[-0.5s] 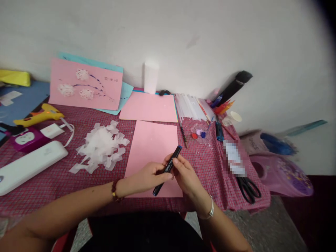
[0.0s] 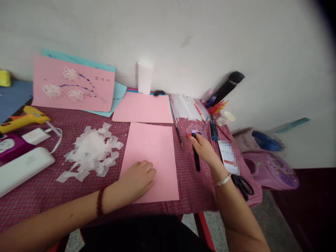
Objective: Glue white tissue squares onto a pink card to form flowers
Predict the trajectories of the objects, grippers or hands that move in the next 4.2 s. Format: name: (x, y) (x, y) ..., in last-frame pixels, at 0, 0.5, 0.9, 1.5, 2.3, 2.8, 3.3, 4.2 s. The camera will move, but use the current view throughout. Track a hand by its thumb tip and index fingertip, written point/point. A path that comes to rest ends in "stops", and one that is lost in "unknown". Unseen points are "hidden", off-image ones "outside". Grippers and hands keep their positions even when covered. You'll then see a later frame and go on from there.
black marker pen: (196, 153) (182, 138) stops
long translucent hot glue stick: hidden hidden hidden hidden (198, 111) (176, 171) (178, 182) (175, 182)
left hand: (154, 181)/(154, 178) (150, 179)/(152, 175) (150, 179)/(152, 175) (150, 178)/(152, 175) (151, 178)/(153, 175) (159, 162)/(163, 162) (154, 173)/(155, 176) (152, 173)/(154, 177)
right hand: (189, 139)/(187, 142) (179, 132)/(181, 126) (196, 118)/(196, 117) (178, 117)/(178, 114) (203, 120)/(200, 117) (197, 183)/(189, 182) (201, 147)/(199, 147) (204, 124)/(208, 126)

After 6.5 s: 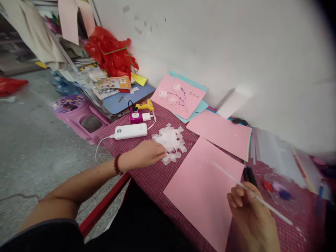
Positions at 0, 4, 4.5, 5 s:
yellow hot glue gun: (146, 106) hidden hidden (237, 208)
left hand: (166, 153)/(160, 155) (120, 165)/(120, 166) (173, 146)/(169, 145) (138, 105)/(133, 107)

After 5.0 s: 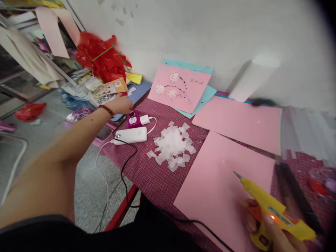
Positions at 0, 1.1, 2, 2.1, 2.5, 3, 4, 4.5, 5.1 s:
yellow hot glue gun: (273, 211) outside (259, 195) (257, 194) (250, 191) (252, 192) (257, 196) (257, 194) (259, 195)
left hand: (133, 109)/(129, 112) (200, 206)/(208, 191) outside/(229, 237) outside/(225, 236) outside/(225, 234) (212, 245)/(223, 234) outside/(221, 231) stops
right hand: (261, 213)/(250, 207) outside/(315, 238) (252, 195)/(246, 192) unknown

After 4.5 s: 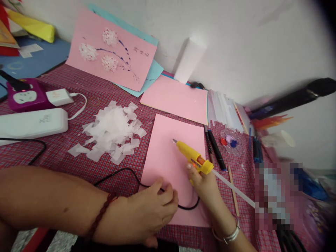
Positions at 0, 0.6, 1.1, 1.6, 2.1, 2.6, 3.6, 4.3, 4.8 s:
left hand: (157, 245)/(172, 204) (157, 244)/(172, 203) (158, 246)/(173, 205) (160, 246)/(172, 205) (153, 241)/(173, 205) (157, 238)/(184, 215) (157, 237)/(177, 217) (156, 238)/(177, 217) (154, 240)/(177, 217)
right hand: (186, 163)/(188, 163) (189, 162)/(187, 159) (189, 163)/(187, 159) (190, 162)/(188, 160) (193, 163)/(192, 168) (192, 162)/(190, 165) (190, 164)/(192, 169) (191, 165)/(192, 169) (189, 167)/(194, 172)

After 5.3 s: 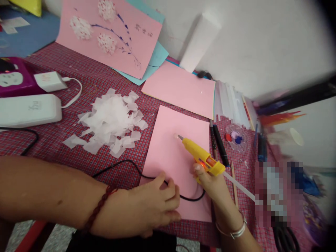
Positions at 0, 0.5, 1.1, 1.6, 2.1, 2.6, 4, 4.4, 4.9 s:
long translucent hot glue stick: (241, 187) (243, 184) (242, 179) (244, 183) (243, 179) (239, 174) (282, 232) (304, 222) hidden
yellow hot glue gun: (204, 157) (204, 156) (205, 154) (206, 156) (207, 155) (204, 155) (238, 194) (254, 140) hidden
left hand: (153, 231)/(178, 210) (153, 231)/(178, 211) (155, 231)/(178, 210) (155, 233)/(179, 208) (158, 229)/(174, 203) (161, 226)/(175, 203) unknown
right hand: (192, 163)/(195, 165) (196, 161)/(194, 162) (198, 159)/(194, 161) (199, 161)/(195, 164) (200, 160)/(196, 162) (199, 159)/(195, 162) (237, 196)/(220, 189) (271, 155)/(217, 131) (172, 188)/(154, 175)

